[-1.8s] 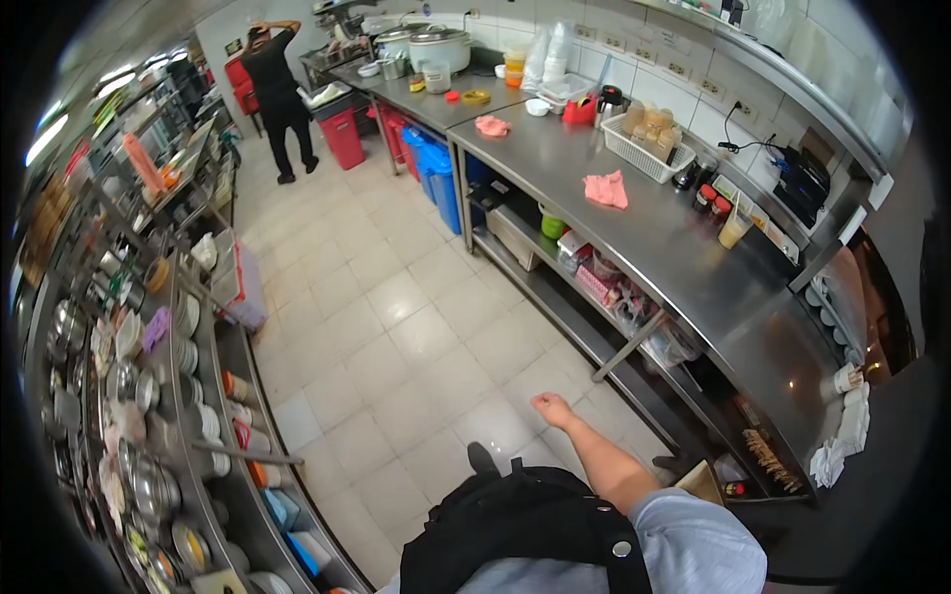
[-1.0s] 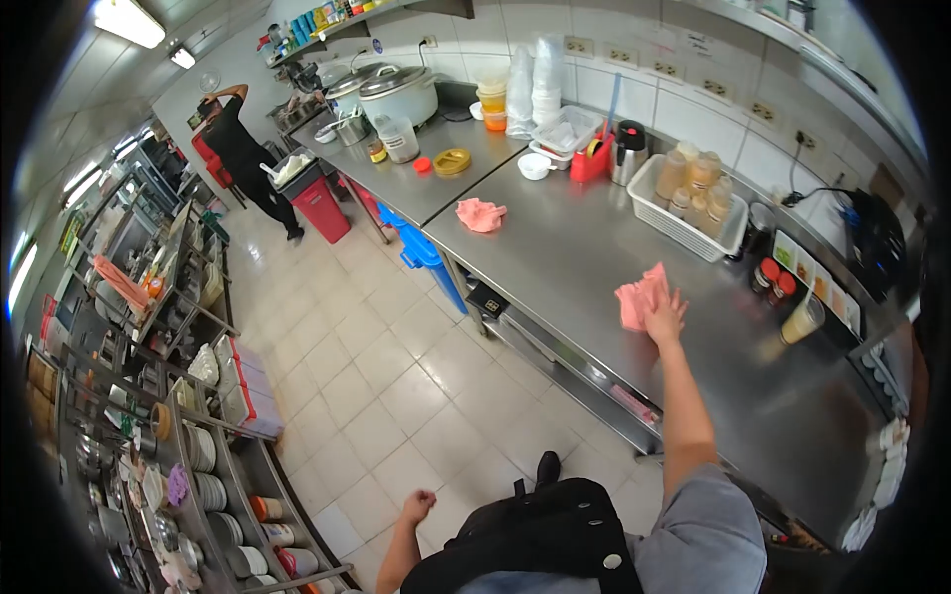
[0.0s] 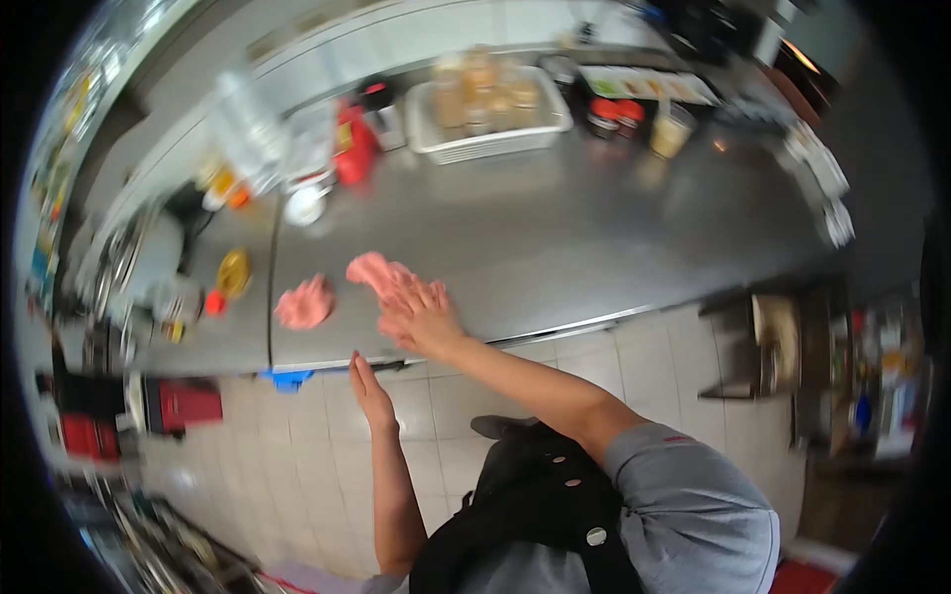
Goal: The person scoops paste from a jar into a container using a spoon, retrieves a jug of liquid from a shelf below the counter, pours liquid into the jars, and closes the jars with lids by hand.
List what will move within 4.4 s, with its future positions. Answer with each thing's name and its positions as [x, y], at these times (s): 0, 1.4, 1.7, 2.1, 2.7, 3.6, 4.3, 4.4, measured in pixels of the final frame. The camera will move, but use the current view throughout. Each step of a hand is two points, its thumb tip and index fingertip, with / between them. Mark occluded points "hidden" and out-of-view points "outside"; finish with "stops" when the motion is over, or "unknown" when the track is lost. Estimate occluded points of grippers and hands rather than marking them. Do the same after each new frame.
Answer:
left hand: [358, 361]/[355, 348] [651, 437]/[657, 428] [650, 419]/[653, 413] [609, 418]/[609, 411] [586, 411]/[586, 403] [520, 271]/[498, 269] [510, 247]/[491, 237] [510, 257]/[491, 251]
right hand: [403, 329]/[387, 301] [667, 450]/[667, 444] [649, 446]/[648, 442] [631, 445]/[633, 441] [618, 449]/[617, 445] [632, 318]/[636, 313] stops

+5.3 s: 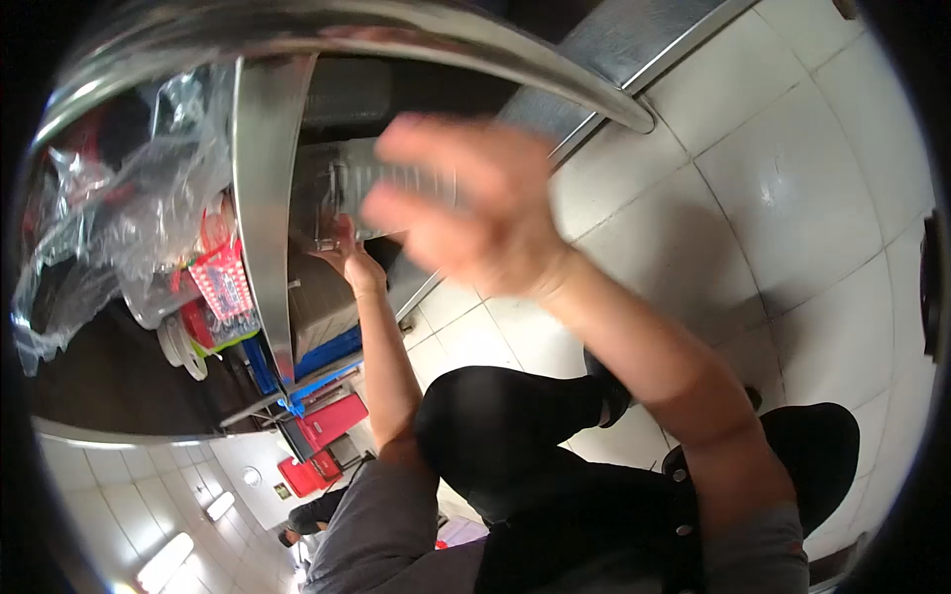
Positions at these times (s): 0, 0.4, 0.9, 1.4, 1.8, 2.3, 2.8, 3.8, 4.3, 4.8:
large clear plastic jug with yellow handle: [364, 186] [424, 253] [520, 363] outside [102, 487] [161, 468] [179, 422] stops
yellow jug cap: hidden hidden [403, 261] [160, 548] [87, 476] [149, 458] [169, 419] [158, 434] [158, 434] [188, 397]
left hand: [339, 221]/[302, 230] [359, 295]/[344, 252] [484, 439]/[428, 304] outside/[172, 553] [119, 525]/[107, 490] [160, 487]/[168, 476] [180, 438]/[185, 442] [189, 433]/[180, 420] [190, 440]/[181, 422] [220, 402]/[225, 401]
right hand: [403, 218]/[382, 184] [412, 273]/[405, 179] [541, 452]/[576, 277] unknown

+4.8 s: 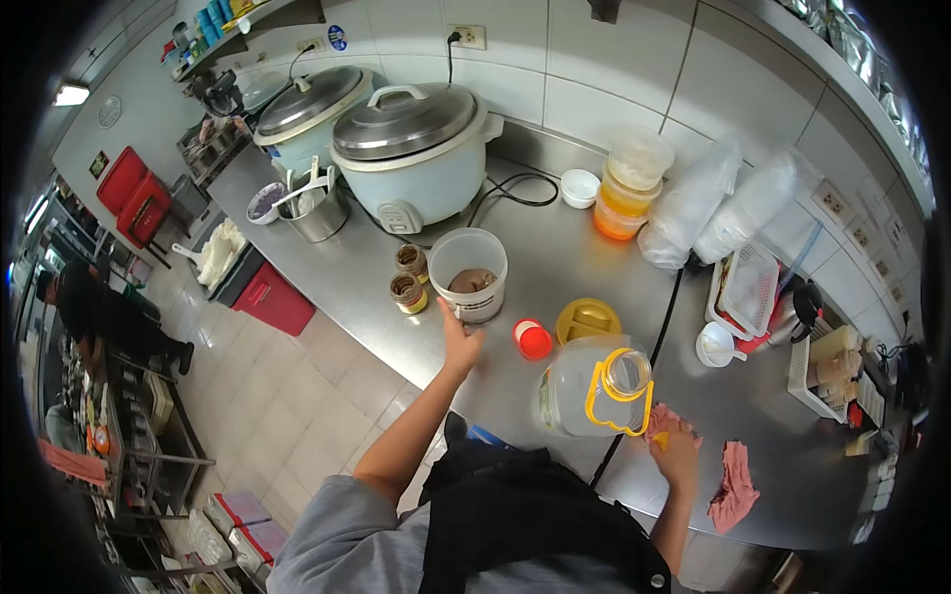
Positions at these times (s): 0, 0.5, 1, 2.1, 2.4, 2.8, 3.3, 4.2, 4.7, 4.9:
large clear plastic jug with yellow handle: [591, 388] [591, 388] [584, 386] [500, 379] stops
yellow jug cap: [661, 440] [637, 459] stops
translucent plastic tub of paste with spoon: [468, 275] [527, 238] stops
glass paste jar with yellow label: [409, 293] [409, 293] [438, 309] stops
left hand: [482, 330]/[441, 298] [437, 332]/[420, 309] [451, 329]/[417, 293] [490, 433]/[498, 377] [486, 430]/[496, 381] [488, 425]/[498, 380] [480, 413]/[489, 372] [481, 416]/[500, 378] [492, 421]/[500, 379] [485, 417]/[500, 379]
right hand: [652, 447]/[663, 428] [592, 466]/[673, 382] [596, 392]/[614, 347] [428, 331]/[442, 314] [444, 338]/[456, 325] [440, 332]/[460, 323] [435, 326]/[457, 324] stops

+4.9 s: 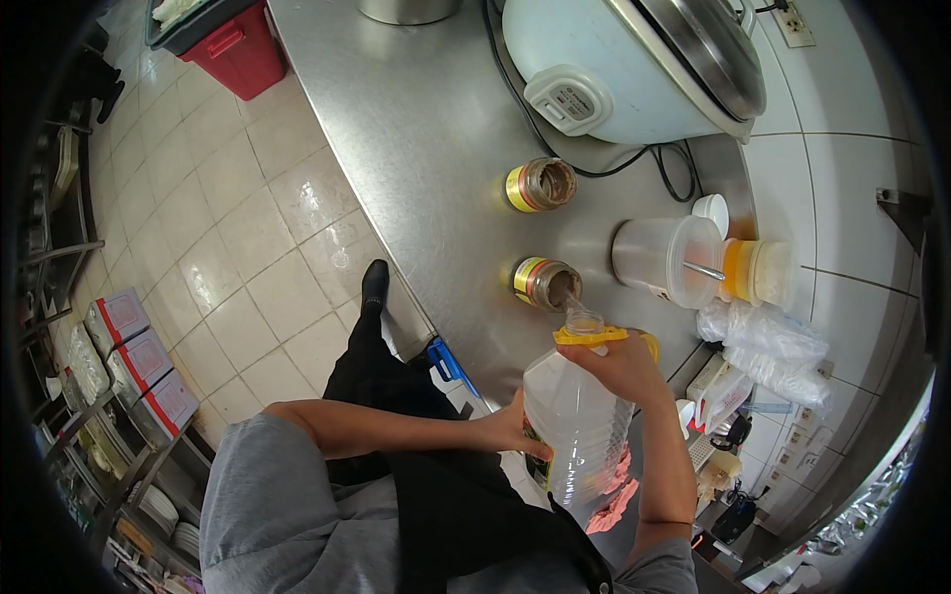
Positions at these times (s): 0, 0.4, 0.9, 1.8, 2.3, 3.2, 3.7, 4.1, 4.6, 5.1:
large clear plastic jug with yellow handle: [576, 416] [578, 415] [608, 406] [639, 481] [644, 487] [620, 467] [600, 452] [581, 440] [574, 426] [577, 426]
glass paste jar with yellow label: [547, 284] [547, 284] [547, 284] [571, 288] [619, 302] stops
left hand: [548, 459]/[547, 382] [547, 459]/[550, 384] [563, 466]/[569, 371] [568, 317]/[573, 272] [583, 280]/[579, 232] [536, 449]/[588, 388] [545, 477]/[570, 425] [540, 481]/[563, 448] [543, 475]/[566, 440] [545, 471]/[566, 442]
right hand: [566, 349]/[576, 341] [566, 350]/[575, 336] [621, 390]/[637, 354] [633, 499]/[670, 466] [636, 496]/[675, 471] [636, 497]/[671, 466] [620, 460]/[648, 420] [575, 410]/[593, 379] [559, 387]/[573, 356] [555, 374]/[574, 353]

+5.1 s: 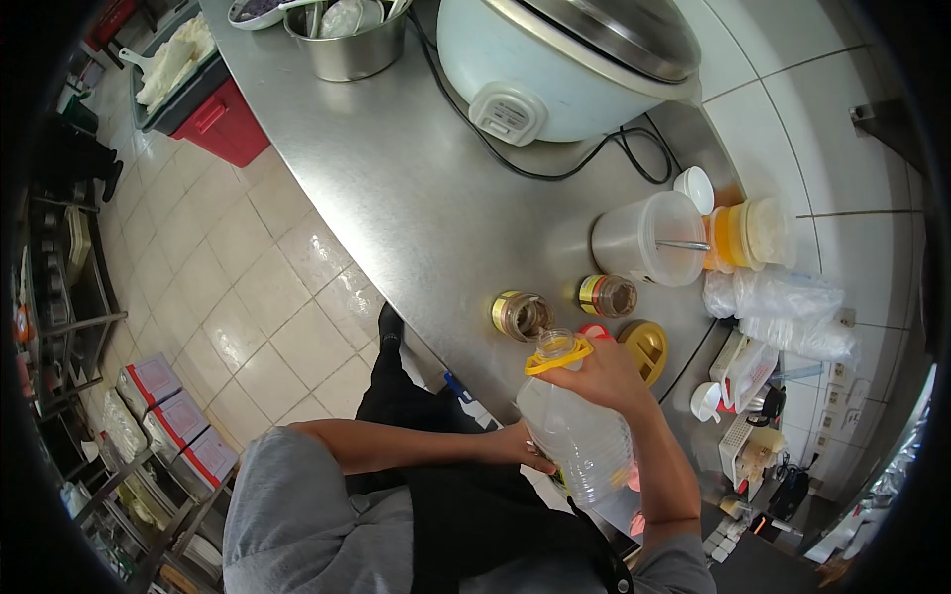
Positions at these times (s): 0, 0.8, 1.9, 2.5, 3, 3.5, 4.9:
large clear plastic jug with yellow handle: [576, 423] [580, 426] [581, 427] [580, 427] [580, 423] [631, 449] [683, 430]
left hand: [553, 473]/[575, 442] [557, 472]/[573, 452] [557, 472]/[574, 448] [554, 475]/[573, 449] [560, 470]/[575, 446] [596, 484]/[617, 406] [659, 458]/[676, 414]
right hand: [538, 373]/[560, 351] [537, 374]/[565, 356] [539, 375]/[562, 354] [537, 375]/[563, 355] [556, 379]/[574, 351] [667, 501]/[703, 454] [746, 462]/[759, 467]

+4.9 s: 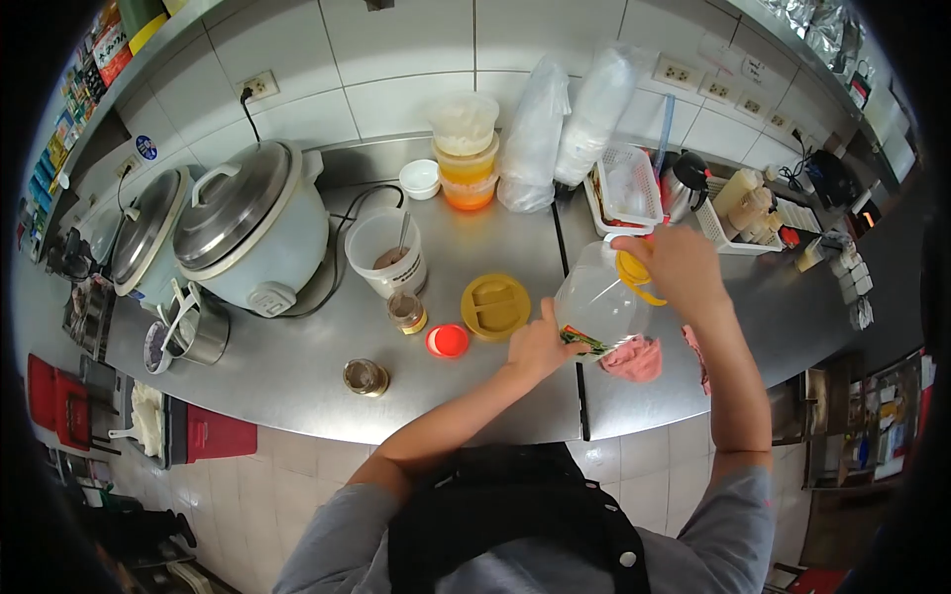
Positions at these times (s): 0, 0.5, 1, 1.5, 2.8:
large clear plastic jug with yellow handle: [605, 301] [602, 263] [547, 240] [546, 230] [546, 230]
yellow jug cap: [642, 258] [624, 215] [574, 158] stops
red jar lid: [450, 340] [450, 340] [450, 340] [446, 341] [368, 377]
left hand: [585, 349]/[550, 309] [596, 307]/[556, 250] [517, 368]/[516, 332] [373, 413]/[332, 385] [381, 398]/[378, 358]
right hand: [629, 259]/[661, 240] [609, 222]/[622, 195] [541, 185]/[544, 149] [448, 355]/[431, 323] [382, 385]/[353, 370]

